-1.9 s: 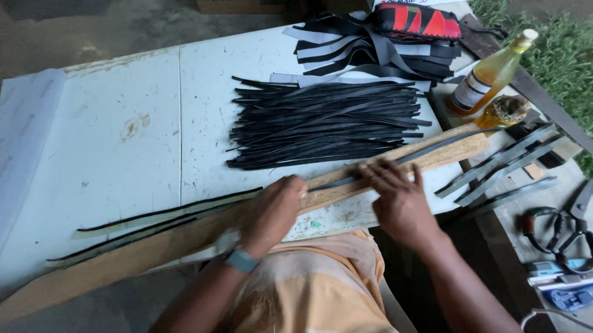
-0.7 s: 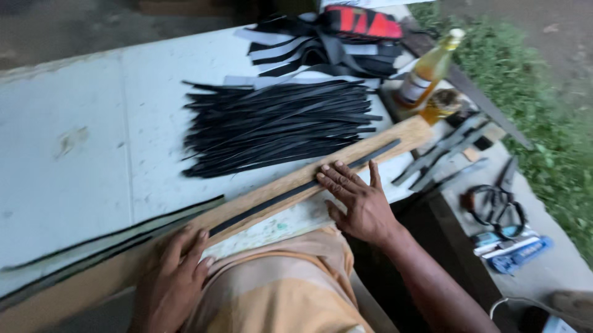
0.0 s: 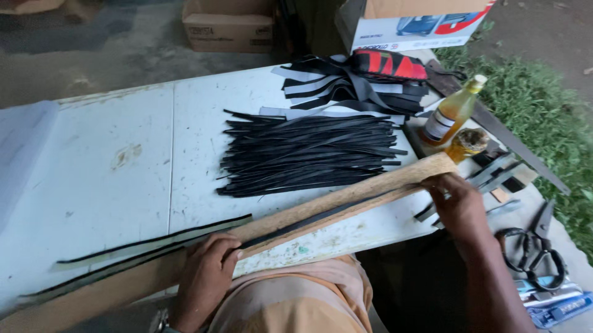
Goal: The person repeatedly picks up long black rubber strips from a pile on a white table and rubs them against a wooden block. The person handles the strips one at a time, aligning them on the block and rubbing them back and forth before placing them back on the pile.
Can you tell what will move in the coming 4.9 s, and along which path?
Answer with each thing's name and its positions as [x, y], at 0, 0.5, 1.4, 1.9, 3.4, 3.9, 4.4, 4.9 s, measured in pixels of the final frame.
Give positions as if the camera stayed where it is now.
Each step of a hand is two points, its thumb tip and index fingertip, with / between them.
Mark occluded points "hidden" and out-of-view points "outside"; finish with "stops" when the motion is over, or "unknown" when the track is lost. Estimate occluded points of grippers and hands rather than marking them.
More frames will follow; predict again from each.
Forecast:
folded black rubber strip: [332, 212] [313, 184] [324, 183] [324, 183] hidden hidden hidden hidden
black rubber strip with pale underside: hidden hidden hidden hidden [419, 188] [307, 175] [263, 191] [272, 232]
black rubber strip with pale underside: [156, 242] [156, 242] [156, 242] [166, 231] [198, 167] [178, 164] stops
left hand: [238, 252]/[234, 244] [228, 185]/[235, 160] [231, 178]/[238, 157] [207, 222]/[207, 215] [146, 144]/[118, 130] [292, 165]/[299, 152] [190, 185]/[196, 177] [199, 256]/[196, 254]
right hand: [430, 188]/[426, 182] [394, 152]/[403, 143] [352, 159]/[354, 132] [360, 164]/[361, 140] [473, 104]/[469, 91] [302, 174]/[302, 133] [383, 208]/[375, 202] [389, 190]/[382, 183]

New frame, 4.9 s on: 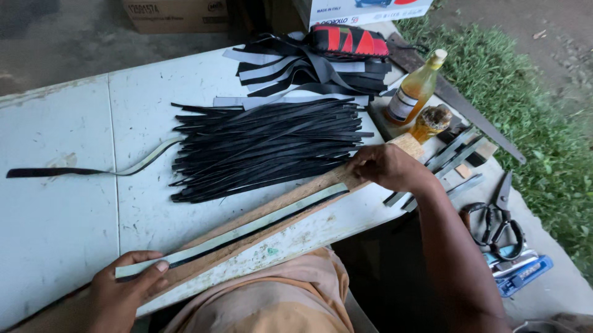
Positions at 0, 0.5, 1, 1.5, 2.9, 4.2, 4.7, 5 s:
black rubber strip with pale underside: [239, 232] [260, 214] [257, 215] [254, 220] [238, 230] [277, 207] [276, 210] [280, 206]
left hand: [162, 266]/[159, 263] [140, 247]/[107, 223] [346, 173]/[348, 173] [336, 176]/[342, 179] [323, 186]/[330, 184] [296, 204]/[301, 197] [280, 214]/[289, 205] [278, 215]/[286, 205]
right hand: [359, 175]/[351, 168] [360, 166]/[356, 162] [361, 170]/[355, 166] [365, 171]/[358, 169] [366, 198]/[345, 170] [347, 207]/[322, 185] [332, 216]/[308, 193] [325, 214]/[301, 193]

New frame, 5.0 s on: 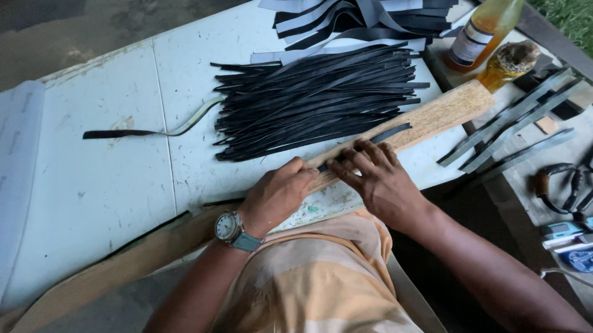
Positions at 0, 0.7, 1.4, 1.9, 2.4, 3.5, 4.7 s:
black rubber strip with pale underside: [309, 173] [308, 177] [307, 175] [308, 178] [323, 175] [395, 134] [407, 131]
left hand: [308, 182]/[317, 172] [290, 192]/[301, 181] [266, 201]/[278, 191] [264, 204]/[277, 195] [261, 203]/[272, 192] [341, 160]/[350, 155] [315, 175]/[324, 168]
right hand: [358, 182]/[333, 160] [342, 189]/[316, 167] [325, 196]/[298, 176] [356, 178]/[329, 164] [417, 149]/[406, 141] [399, 170]/[371, 144] [369, 178]/[348, 157]

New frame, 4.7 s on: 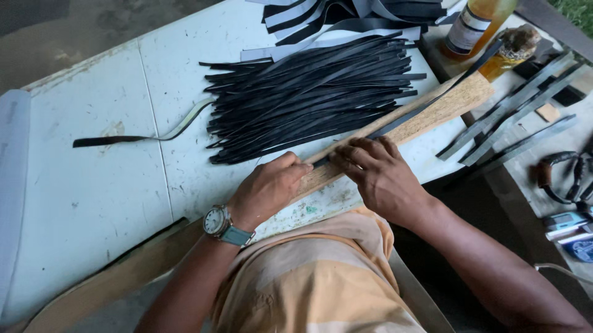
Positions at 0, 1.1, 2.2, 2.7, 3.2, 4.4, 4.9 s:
black rubber strip with pale underside: [394, 125] [391, 116] [368, 133] [322, 160] [328, 156] [306, 165] [300, 153]
left hand: [300, 175]/[309, 168] [274, 192]/[282, 180] [286, 174]/[285, 172] [268, 199]/[275, 167] [301, 203]/[297, 169] [221, 218]/[218, 205] [204, 204]/[206, 200]
right hand: [356, 176]/[333, 155] [323, 183]/[296, 164] [369, 162]/[360, 126] [311, 200]/[306, 160] [314, 200]/[304, 162] [415, 115]/[406, 102] [421, 104]/[417, 97]

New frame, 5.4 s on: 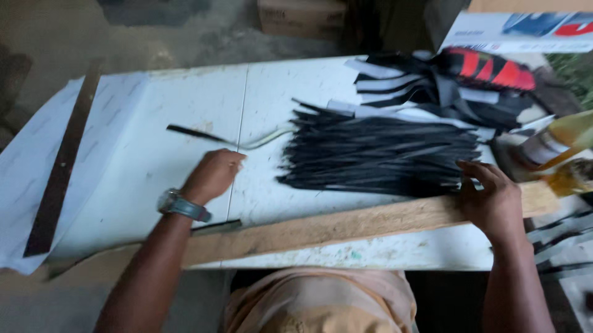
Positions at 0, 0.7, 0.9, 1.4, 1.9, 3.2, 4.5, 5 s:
black rubber strip with pale underside: [237, 145] [235, 135] [277, 125] [374, 183] [372, 222] [374, 215] [361, 221] [362, 218]
left hand: [241, 164]/[244, 159] [252, 133]/[251, 134] [277, 128]/[278, 123] [353, 198]/[358, 181] [287, 241]/[285, 237] [439, 204]/[449, 205] [412, 210]/[416, 209] [399, 212]/[406, 210]
right hand: [466, 181]/[462, 166] [424, 201]/[419, 185] [404, 183]/[416, 152] [456, 174]/[452, 162] [453, 209]/[450, 203] [469, 206]/[460, 202] [457, 233]/[437, 200] [448, 235]/[426, 203]

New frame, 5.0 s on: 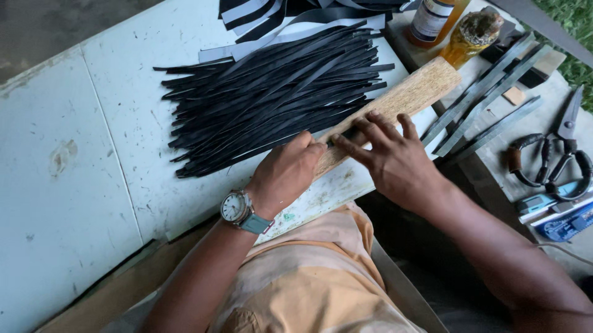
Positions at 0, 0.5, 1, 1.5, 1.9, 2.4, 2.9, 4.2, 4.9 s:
black rubber strip with pale underside: [259, 188] [267, 181] [274, 174] [275, 173] [271, 174] [272, 175] [273, 171] [325, 143] [330, 137]
left hand: [313, 155]/[322, 150] [299, 165]/[304, 161] [282, 175]/[289, 169] [264, 183]/[274, 175] [252, 193]/[258, 186] [231, 206]/[238, 197] [233, 210]/[234, 204] [304, 161]/[310, 152] [294, 172]/[299, 163]
right hand: [371, 161]/[339, 134] [358, 166]/[326, 141] [341, 173]/[311, 150] [325, 178]/[293, 158] [307, 191]/[277, 170] [292, 193]/[261, 177] [279, 200]/[240, 184] [362, 157]/[333, 138] [347, 164]/[321, 144]

